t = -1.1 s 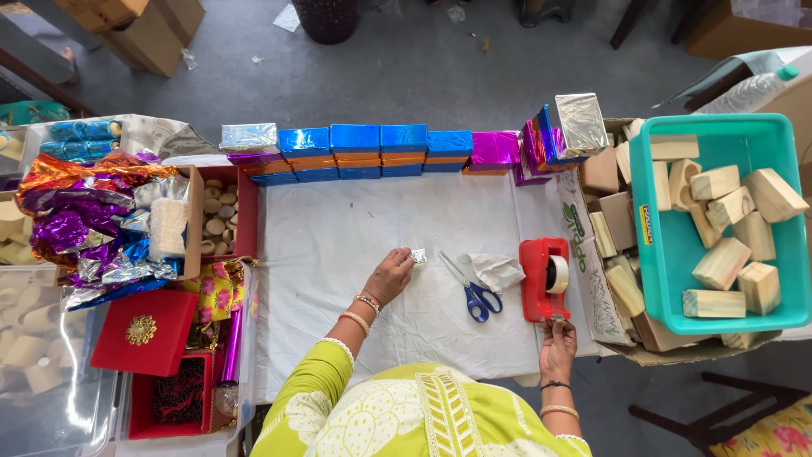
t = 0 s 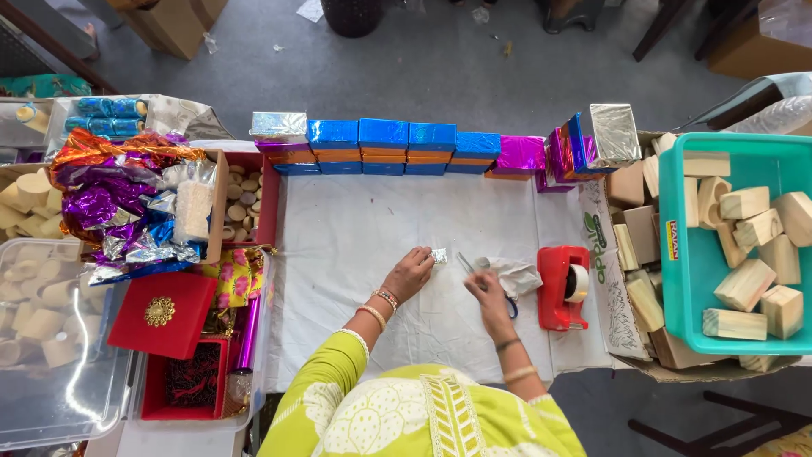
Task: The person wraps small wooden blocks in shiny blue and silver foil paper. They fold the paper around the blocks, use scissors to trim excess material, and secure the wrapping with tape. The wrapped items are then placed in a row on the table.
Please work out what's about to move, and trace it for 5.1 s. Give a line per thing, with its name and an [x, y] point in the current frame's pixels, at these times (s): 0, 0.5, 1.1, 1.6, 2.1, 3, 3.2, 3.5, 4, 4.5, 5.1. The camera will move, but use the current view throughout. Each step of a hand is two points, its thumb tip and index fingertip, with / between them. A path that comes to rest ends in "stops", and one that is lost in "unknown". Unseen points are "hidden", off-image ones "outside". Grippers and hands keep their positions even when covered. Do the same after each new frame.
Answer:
silver foil-wrapped block: [438, 256] [436, 257] [440, 257] [438, 257] [435, 257] [425, 285] [428, 284] [470, 248] [487, 139] [479, 133] [486, 136]
left hand: [428, 267]/[432, 262] [426, 269]/[434, 258] [428, 268]/[432, 260] [426, 271]/[431, 265] [435, 269]/[435, 241] [415, 280]/[406, 263] [419, 281]/[408, 264] [387, 284]/[378, 262] [388, 292]/[380, 267] stops
right hand: [466, 283]/[468, 281] [438, 256]/[439, 258] [436, 258]/[444, 248] [440, 257]/[449, 247] [471, 270]/[452, 275] [424, 305]/[436, 272] [429, 306]/[436, 273] [473, 268]/[480, 240] [496, 151]/[492, 124] [486, 149]/[480, 120] [502, 185]/[519, 160]

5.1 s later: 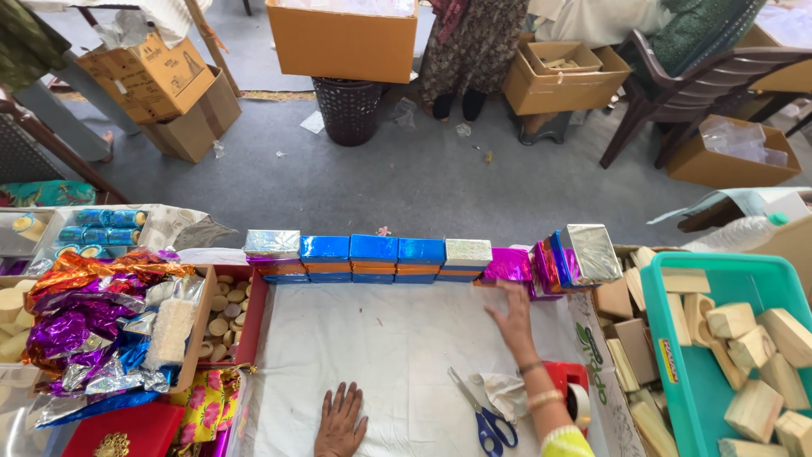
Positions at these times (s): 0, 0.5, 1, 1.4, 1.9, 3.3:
plain rectangular wooden block: [754, 451] [754, 451] [737, 446] [771, 415] [421, 414] [414, 418]
left hand: [366, 416]/[360, 386] [366, 416]/[360, 384] [358, 440]/[351, 407] [353, 454]/[350, 423] [415, 427]/[407, 378] [415, 443]/[414, 400]
right hand: [484, 307]/[499, 283] [628, 397]/[629, 393] [705, 399]/[739, 406] [761, 429]/[769, 429] [445, 438]/[442, 402] [411, 414]/[395, 415]

